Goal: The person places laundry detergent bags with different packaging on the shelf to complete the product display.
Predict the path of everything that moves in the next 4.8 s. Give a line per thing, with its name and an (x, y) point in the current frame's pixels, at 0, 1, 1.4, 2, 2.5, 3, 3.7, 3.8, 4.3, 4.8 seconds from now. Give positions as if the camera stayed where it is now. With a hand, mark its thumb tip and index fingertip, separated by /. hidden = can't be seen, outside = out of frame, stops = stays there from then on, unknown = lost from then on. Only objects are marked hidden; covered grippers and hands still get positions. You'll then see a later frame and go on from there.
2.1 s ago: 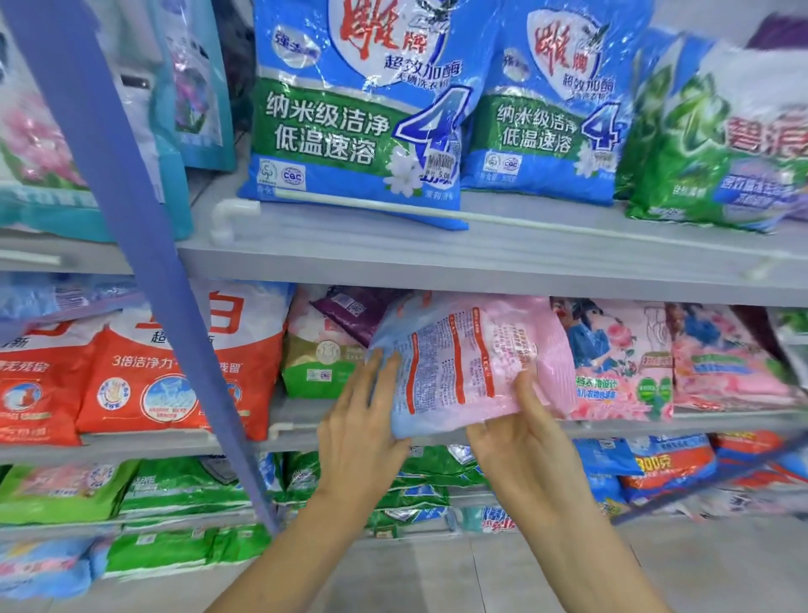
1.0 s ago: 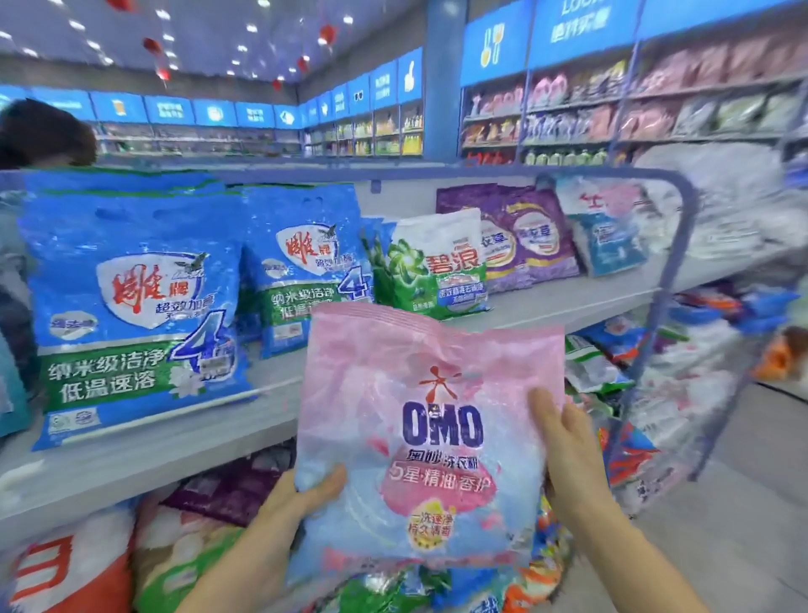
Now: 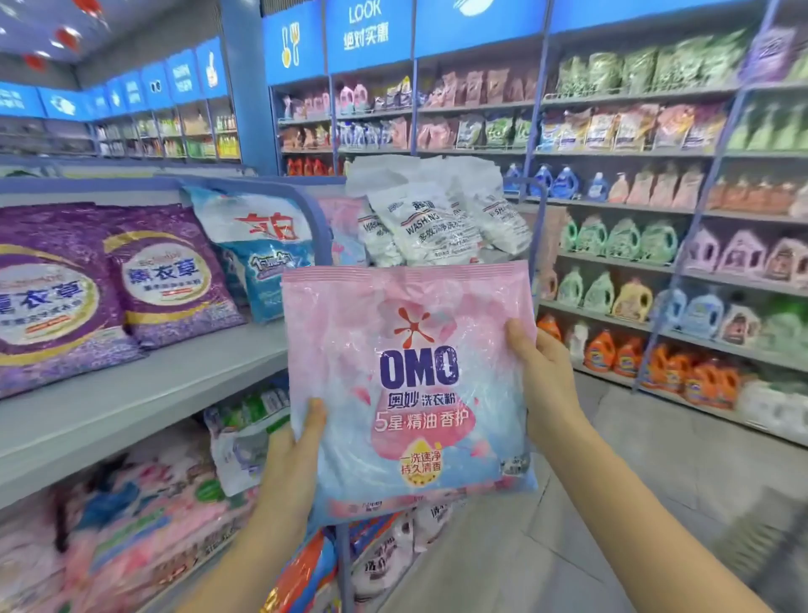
pink and blue OMO detergent bag: (410, 386) (396, 214) (371, 231) (360, 239) (359, 242) stops
blue Diao detergent bag: hidden (354, 372) (354, 372) (354, 372) (354, 372) (354, 372) (354, 372) (336, 378) (352, 366) (415, 339)
left hand: (326, 387)/(328, 416) (357, 218)/(341, 228) (337, 235)/(346, 242) (325, 238)/(323, 240) (355, 278)/(346, 248) (380, 287)/(369, 279) (366, 433)/(340, 414) (361, 429)/(335, 419) (363, 420)/(333, 420) (419, 364)/(382, 366)
right hand: (508, 321)/(490, 338) (432, 222)/(428, 229) (400, 230)/(394, 235) (389, 240)/(382, 233) (383, 264)/(375, 241) (426, 267)/(418, 261) (351, 389)/(329, 370) (346, 400)/(322, 375) (379, 359)/(367, 364) (450, 303)/(430, 312)

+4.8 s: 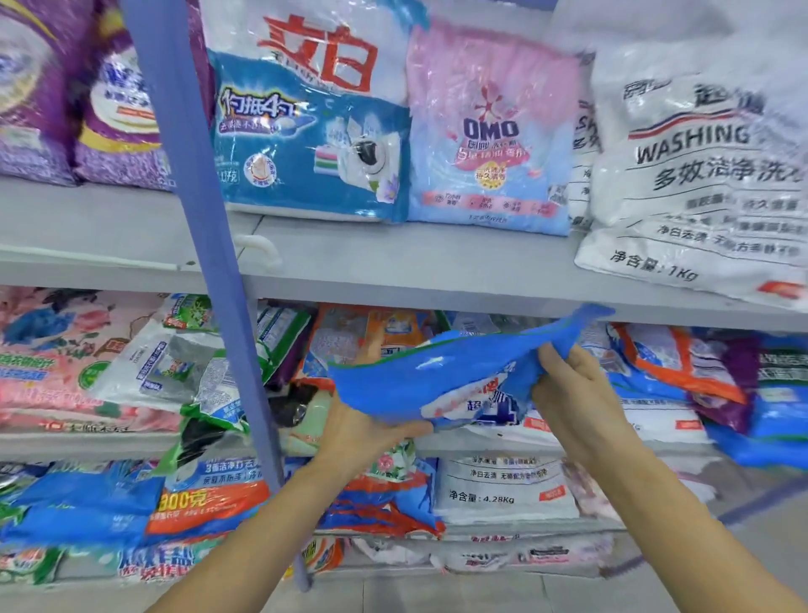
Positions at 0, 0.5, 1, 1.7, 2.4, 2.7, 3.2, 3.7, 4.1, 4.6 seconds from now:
blue Diao detergent bag: (467, 373) (540, 237) (507, 194) outside outside outside outside outside stops
left hand: (437, 420)/(401, 372) (447, 249)/(448, 270) (384, 165)/(384, 245) unknown
right hand: (546, 361)/(510, 346) (706, 157)/(660, 184) (693, 48)/(613, 75) outside outside outside outside outside outside outside

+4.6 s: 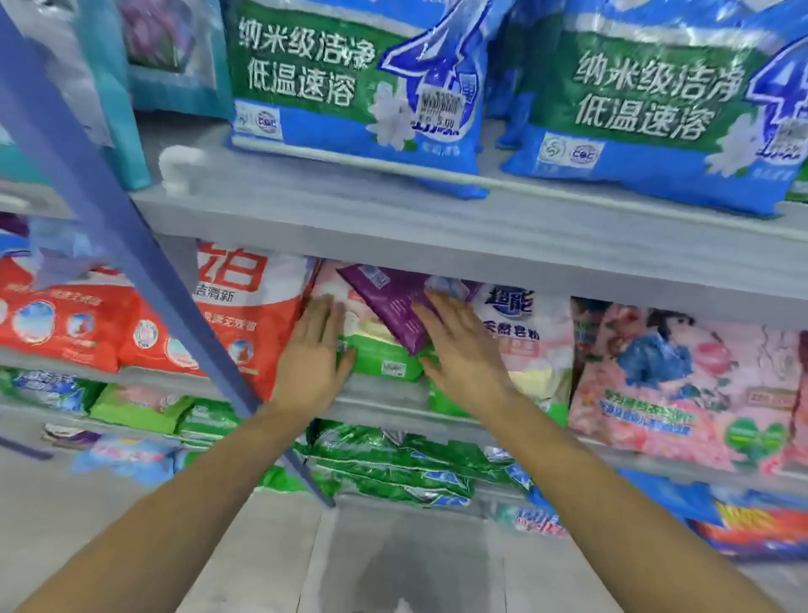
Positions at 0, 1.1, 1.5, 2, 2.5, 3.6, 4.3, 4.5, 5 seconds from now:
purple lavender detergent bag: (401, 301) (516, 386) (649, 404) outside hidden outside outside outside outside
left hand: (351, 349)/(336, 316) (479, 433)/(443, 374) (589, 352)/(608, 312) unknown
right hand: (431, 373)/(424, 315) (590, 330)/(575, 343) outside unknown

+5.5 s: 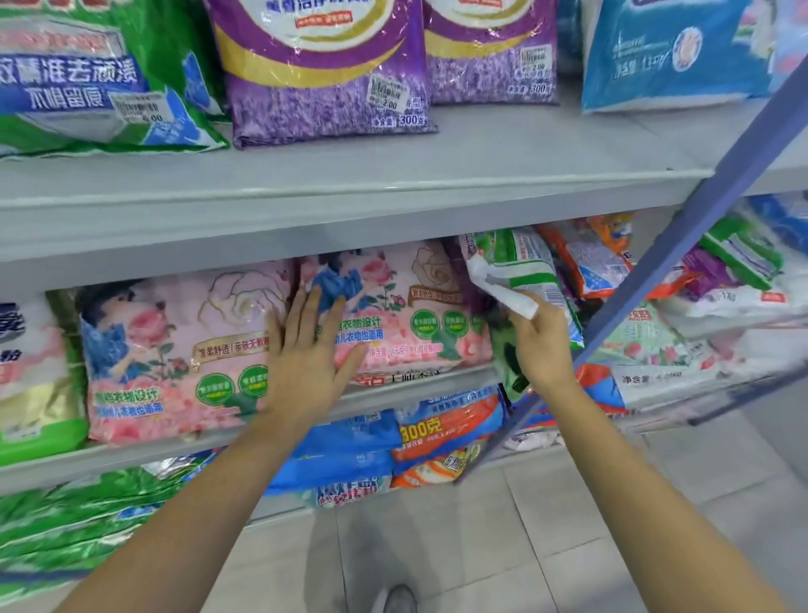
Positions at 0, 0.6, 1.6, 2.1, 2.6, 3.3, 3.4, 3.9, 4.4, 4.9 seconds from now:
green and white Ariel detergent bag: (520, 278) (574, 308) outside outside outside outside outside outside stops
left hand: (363, 338)/(338, 303) (419, 372)/(402, 297) outside outside outside outside outside outside (316, 378)/(314, 337) (392, 330)/(357, 313)
right hand: (516, 303)/(496, 296) (717, 182)/(676, 237) outside outside (46, 112)/(123, 47) (70, 106)/outside (68, 107)/outside (190, 50)/outside (500, 324)/(516, 297) (462, 296)/(484, 255)

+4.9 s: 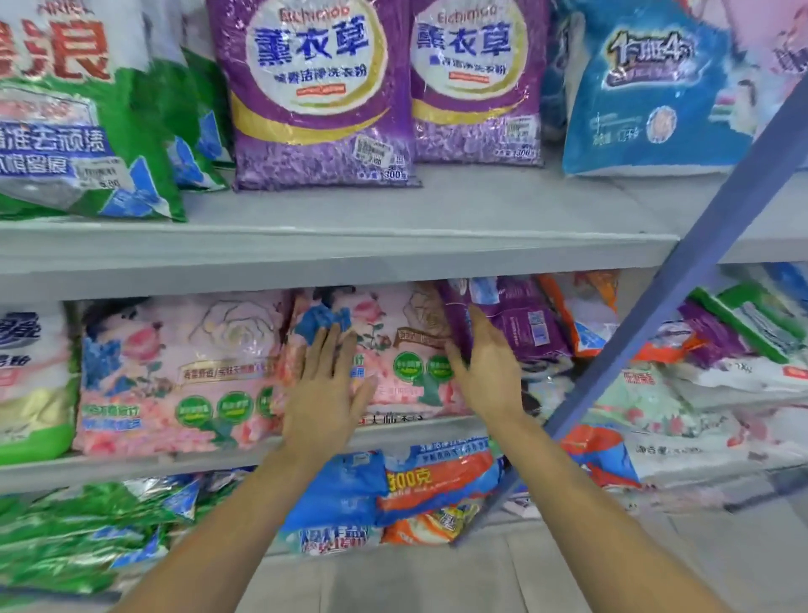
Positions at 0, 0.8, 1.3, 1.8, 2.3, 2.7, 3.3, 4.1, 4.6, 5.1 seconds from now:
purple lavender detergent bag: (511, 322) (492, 335) (544, 313) (471, 3) outside (317, 85) (302, 88) stops
orange Tide detergent bag: (606, 316) (606, 316) (606, 316) (606, 316) (606, 316) (606, 316) (606, 316) (606, 316) (606, 316) (682, 348)
left hand: (374, 367)/(346, 347) (413, 425)/(358, 329) (506, 467)/(502, 419) (315, 133)/(305, 80) (203, 27)/(210, 24) (276, 162)/(227, 89) (285, 144)/(235, 41) (520, 373)/(467, 375) (504, 391)/(456, 373) (505, 392)/(456, 373)
right hand: (451, 339)/(476, 299) (509, 306)/(485, 307) (659, 23)/outside outside (375, 68)/(390, 23) (361, 127)/(376, 74) (516, 80)/(531, 34) (679, 382)/(682, 355) (661, 371)/(656, 349) (780, 310)/(770, 316)

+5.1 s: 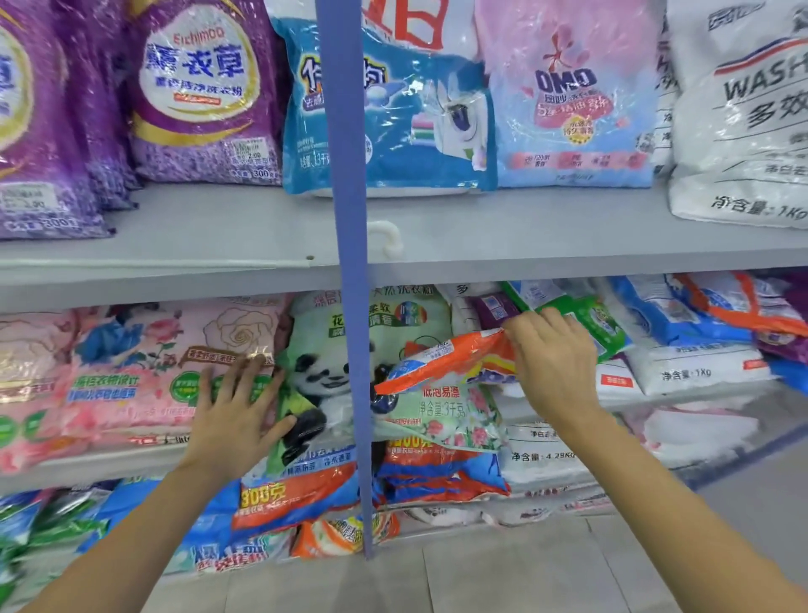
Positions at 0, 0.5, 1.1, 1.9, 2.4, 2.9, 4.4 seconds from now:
orange Tide detergent bag: (448, 363) (509, 365) (409, 312) (346, 299) (344, 256) (150, 126) (9, 97)
left hand: (294, 409)/(270, 389) (412, 487)/(362, 361) (322, 317)/(324, 305) (370, 233)/(336, 105) (136, 321)/(156, 211) outside/(11, 113) (7, 189)/(9, 117)
right hand: (521, 325)/(514, 331) (565, 228)/(544, 249) (539, 54)/(561, 104) (315, 225)/(359, 123) (262, 23)/(311, 83) (302, 111)/(259, 69) outside

